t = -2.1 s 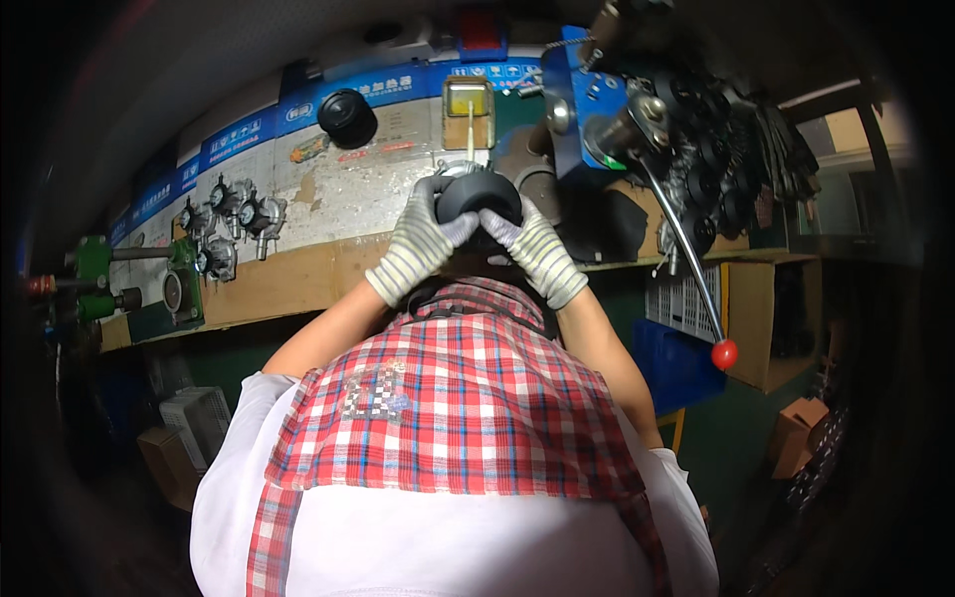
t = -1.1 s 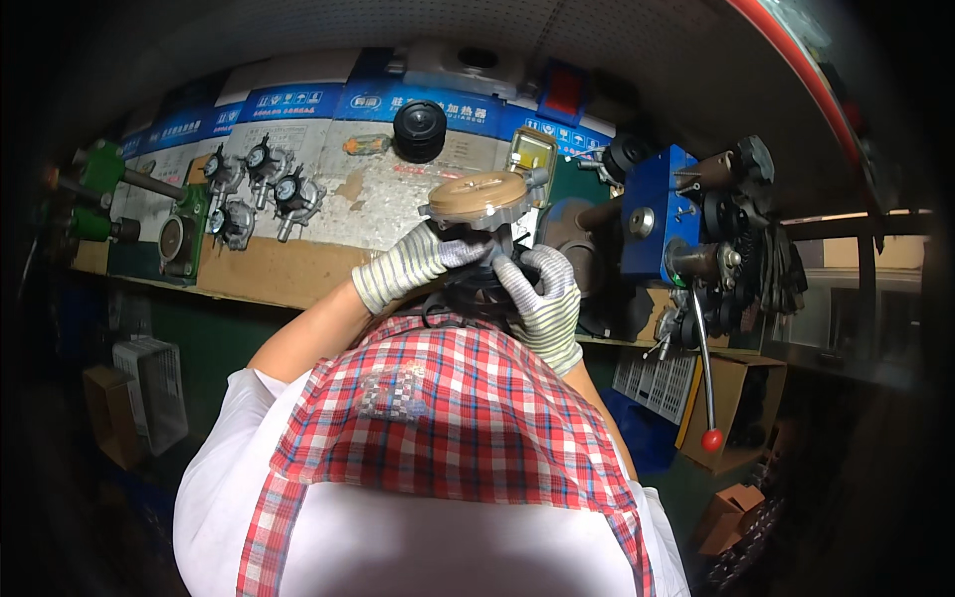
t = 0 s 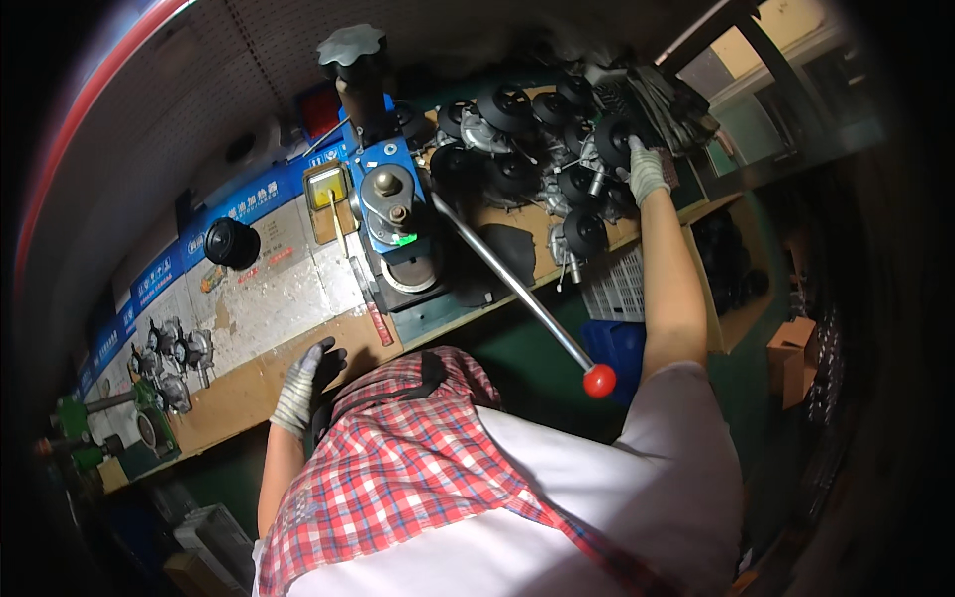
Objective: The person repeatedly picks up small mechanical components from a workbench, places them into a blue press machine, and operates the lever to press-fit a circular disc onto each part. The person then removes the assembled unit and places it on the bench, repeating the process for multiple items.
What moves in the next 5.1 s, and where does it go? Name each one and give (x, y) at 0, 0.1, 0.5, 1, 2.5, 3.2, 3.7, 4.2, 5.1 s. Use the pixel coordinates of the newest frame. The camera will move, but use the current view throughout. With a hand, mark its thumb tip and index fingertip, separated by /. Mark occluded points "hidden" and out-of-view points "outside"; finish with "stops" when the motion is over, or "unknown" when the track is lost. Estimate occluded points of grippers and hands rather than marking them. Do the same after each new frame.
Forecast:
metal blower motor with tan impeller: (167, 337) (167, 337) (167, 337) (167, 337) (231, 334) (255, 327) (207, 346) (226, 319) (358, 336)
black plastic fan disc: (225, 242) (225, 242) (225, 242) (225, 242) (225, 242) (225, 242) (225, 242) (252, 228) (358, 321)
left hand: (316, 348)/(332, 343) (313, 355)/(328, 350) (295, 350)/(308, 345) (199, 336)/(178, 338) (257, 325)/(266, 327) (271, 335)/(276, 324) (212, 341)/(232, 334) (243, 320)/(225, 304) (382, 324)/(371, 299)
right hand: (632, 133)/(637, 146) (632, 129)/(635, 144) (633, 125)/(644, 145) (613, 316)/(605, 336) (276, 282)/(263, 274) (325, 225)/(337, 229) (253, 238)/(257, 213) (254, 202)/(255, 199) (362, 290)/(378, 274)

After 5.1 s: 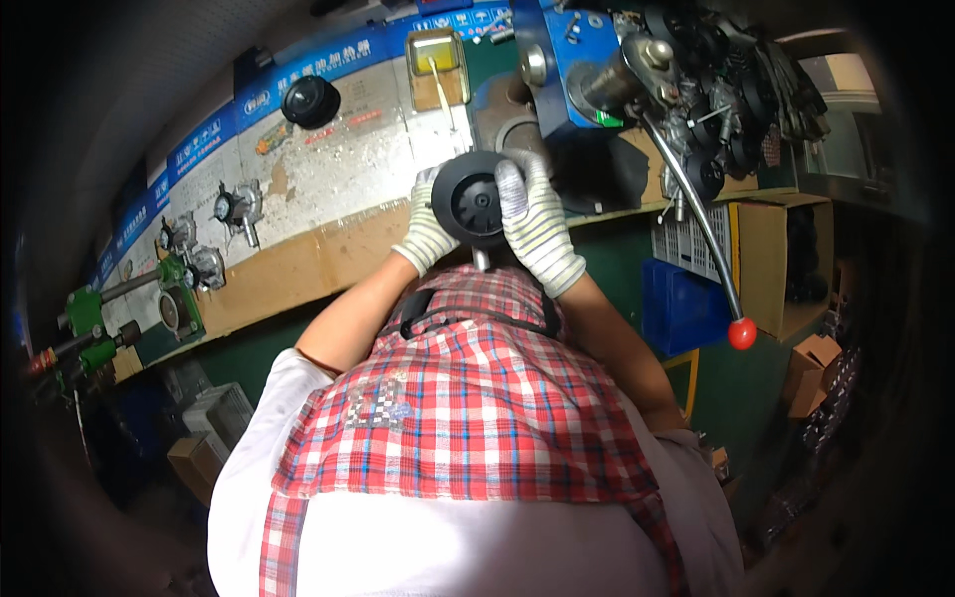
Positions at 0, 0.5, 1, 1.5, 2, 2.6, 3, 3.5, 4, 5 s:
metal blower motor with tan impeller: (475, 216) (494, 222) (532, 167) (528, 161) (526, 158) (533, 156) (533, 159) (530, 161) (531, 158) (411, 144)
black plastic fan disc: (479, 199) (510, 202) (536, 137) (528, 138) hidden hidden hidden hidden hidden (438, 172)
steel press lever with red knob: (704, 224) (704, 224) (704, 224) (704, 224) (704, 224) (638, 183) (630, 173) (603, 164) (612, 167) (702, 226)
left hand: (490, 208)/(480, 179) (510, 209)/(502, 185) (554, 161)/(545, 127) (533, 165)/(527, 124) (545, 150)/(519, 97) (547, 147)/(523, 90) (544, 153)/(520, 91) (537, 161)/(518, 103) (520, 115)/(502, 104) (423, 190)/(405, 132)
right hand: (500, 163)/(512, 152) (539, 168)/(538, 164) (560, 132)/(567, 116) (550, 125)/(555, 106) (606, 105)/(584, 103) (637, 234)/(650, 218) (631, 219)/(634, 220) (600, 188)/(606, 187) (610, 210)/(615, 210) (433, 182)/(456, 140)

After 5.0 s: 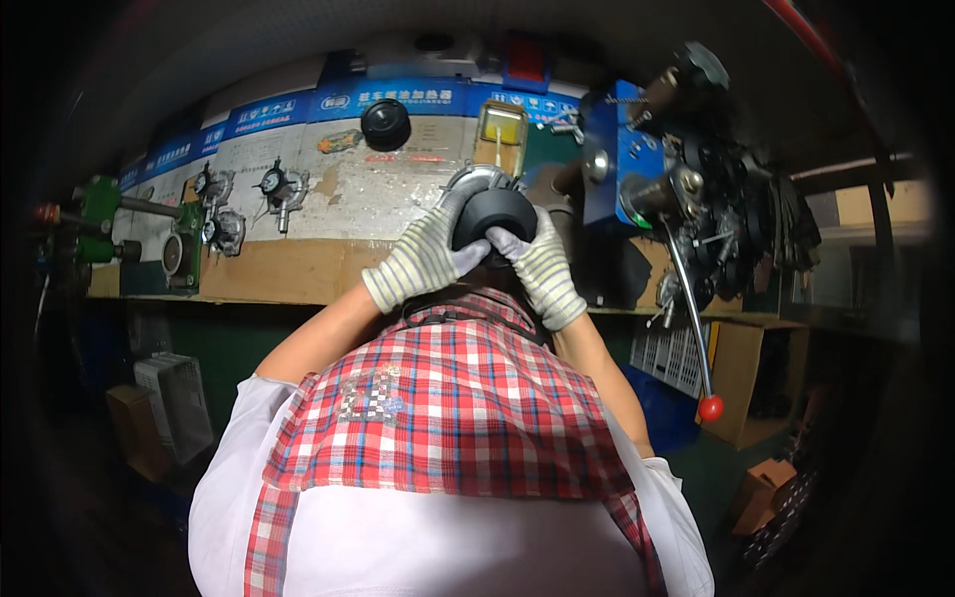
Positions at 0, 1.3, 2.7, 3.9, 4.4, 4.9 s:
metal blower motor with tan impeller: (480, 194) (362, 165) (350, 154) (418, 245) stops
black plastic fan disc: (494, 225) (439, 232) (435, 232) hidden hidden hidden
dark grey cloth: (615, 278) (615, 278) (615, 278) (608, 280) (437, 299) (424, 249)
left hand: (480, 235)/(481, 183) (419, 186)/(446, 158) (429, 204)/(444, 171) (420, 262)/(417, 227) (318, 198)/(313, 182) (397, 198)/(386, 187)
right hand: (490, 232)/(511, 205) (462, 224)/(484, 169) (546, 219)/(556, 207) (624, 259)/(634, 269) (476, 298)/(493, 271) (465, 216)/(491, 214)

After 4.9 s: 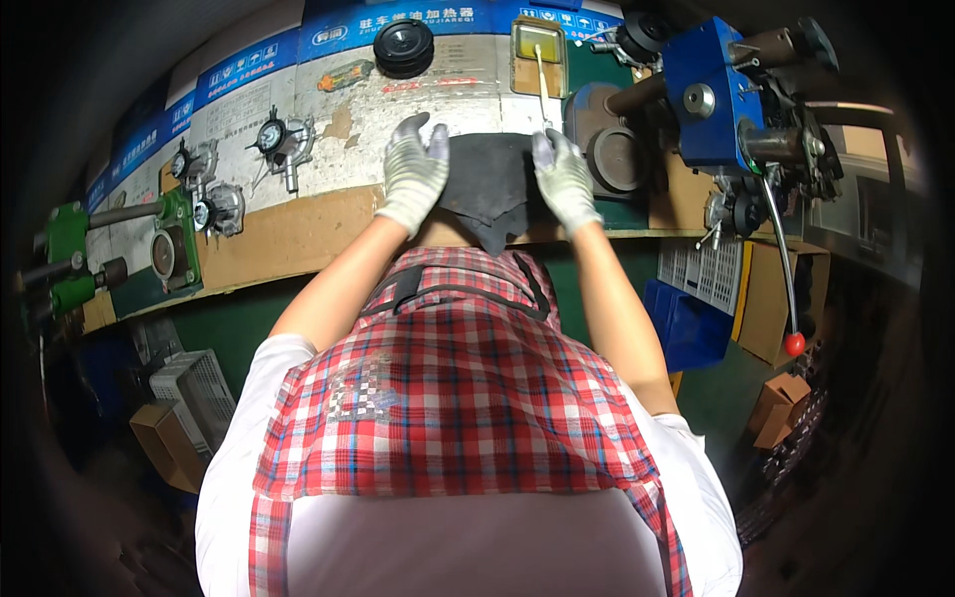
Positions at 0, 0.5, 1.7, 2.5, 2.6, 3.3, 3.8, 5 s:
metal blower motor with tan impeller: (482, 180) (482, 180) (482, 180) (459, 141) (450, 135) (477, 112) (482, 104) (413, 140)
black plastic fan disc: hidden hidden hidden (494, 210) (487, 204) (506, 180) (493, 181) (436, 189)
dark grey cloth: (486, 185) (488, 165) (581, 196) (631, 337) (611, 428) hidden hidden (447, 143)
left hand: (442, 128)/(421, 118) (454, 137)/(448, 157) (421, 210)/(415, 175) (469, 167)/(477, 128) (466, 160)/(472, 121) (491, 139)/(469, 135) (487, 144)/(453, 153) (439, 162)/(431, 137)
right hand: (528, 144)/(547, 139) (504, 141)/(497, 174) (627, 199)/(594, 202) (547, 221)/(572, 155) (554, 212)/(572, 147) (484, 207)/(528, 136) (499, 170)/(536, 117) (481, 176)/(497, 160)

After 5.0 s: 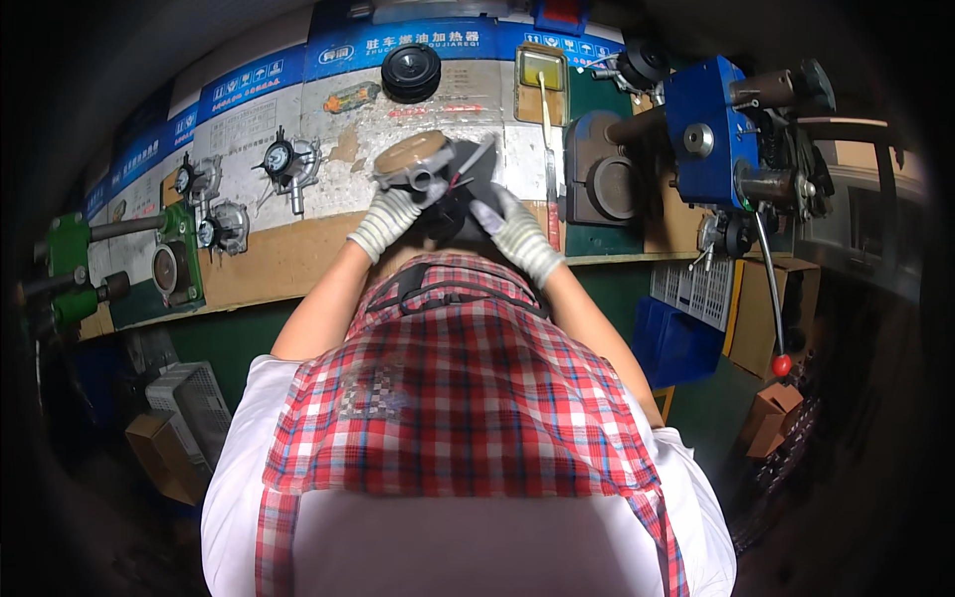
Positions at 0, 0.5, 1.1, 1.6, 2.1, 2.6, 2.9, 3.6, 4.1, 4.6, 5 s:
metal blower motor with tan impeller: (418, 167) (376, 170) (450, 211) (453, 224) (466, 217) (439, 163) (438, 149) (439, 162) (419, 164) (401, 163) (289, 205)
black plastic fan disc: (440, 216) hidden hidden hidden hidden (446, 234) (450, 224) (462, 227) (451, 232) (422, 242) (315, 295)
red-handled flat blade: (552, 206) (550, 189) (671, 169) (716, 239) (716, 279) (743, 220) (655, 209) (509, 184) (508, 168) (582, 139) (568, 150)
dark grey cloth: (475, 201) (375, 204) stops
left hand: (444, 191)/(435, 164) (383, 220)/(372, 168) (456, 238)/(447, 178) (440, 240)/(443, 192) (445, 258)/(447, 215) (460, 200)/(441, 166) (470, 182)/(454, 169) (468, 195)/(463, 150) (448, 199)/(443, 145) (402, 194)/(435, 150) (299, 199)/(356, 231)
right hand: (484, 204)/(499, 187) (538, 210)/(552, 211) (665, 125)/(606, 111) (739, 165)/(629, 217) (604, 140)/(577, 213) (782, 166)/(722, 211) (649, 172)/(628, 216) (487, 173)/(503, 138) (512, 171)/(481, 120) (554, 151)/(541, 118) (537, 154)/(516, 125)

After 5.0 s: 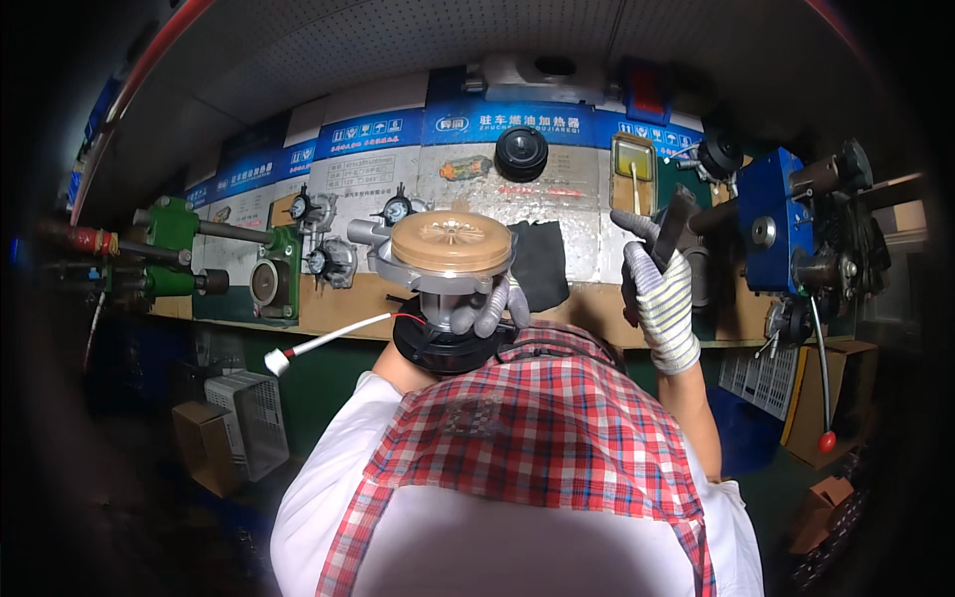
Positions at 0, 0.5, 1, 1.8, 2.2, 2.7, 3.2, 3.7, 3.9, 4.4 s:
metal blower motor with tan impeller: (448, 261) (432, 242) (534, 233) (571, 260) (569, 258) (564, 230) (566, 227) (563, 220) (565, 217) (571, 219)
black plastic fan disc: (445, 337) (435, 323) hidden hidden hidden (561, 299) (564, 297) (579, 287) stops
red-handled flat blade: (661, 251) (639, 264) (732, 286) (693, 275) (746, 295) (652, 298) (610, 326) (610, 326) (610, 326) hidden
left hand: (441, 256)/(490, 292) (491, 276)/(480, 246) (518, 244)/(525, 205) (559, 276)/(567, 228) (557, 269)/(561, 235) (579, 267)/(564, 223) (583, 255)/(565, 241) (586, 247)/(571, 224) (584, 246)/(569, 226) (586, 245)/(566, 249)
right hand: (634, 247)/(618, 220) (605, 257)/(589, 236) (769, 226)/(692, 241) (655, 193)/(637, 238) (774, 245)/(717, 273) (666, 282)/(656, 305) (634, 268)/(644, 248) (608, 283)/(651, 242) (659, 266)/(674, 249) (601, 294)/(634, 245)

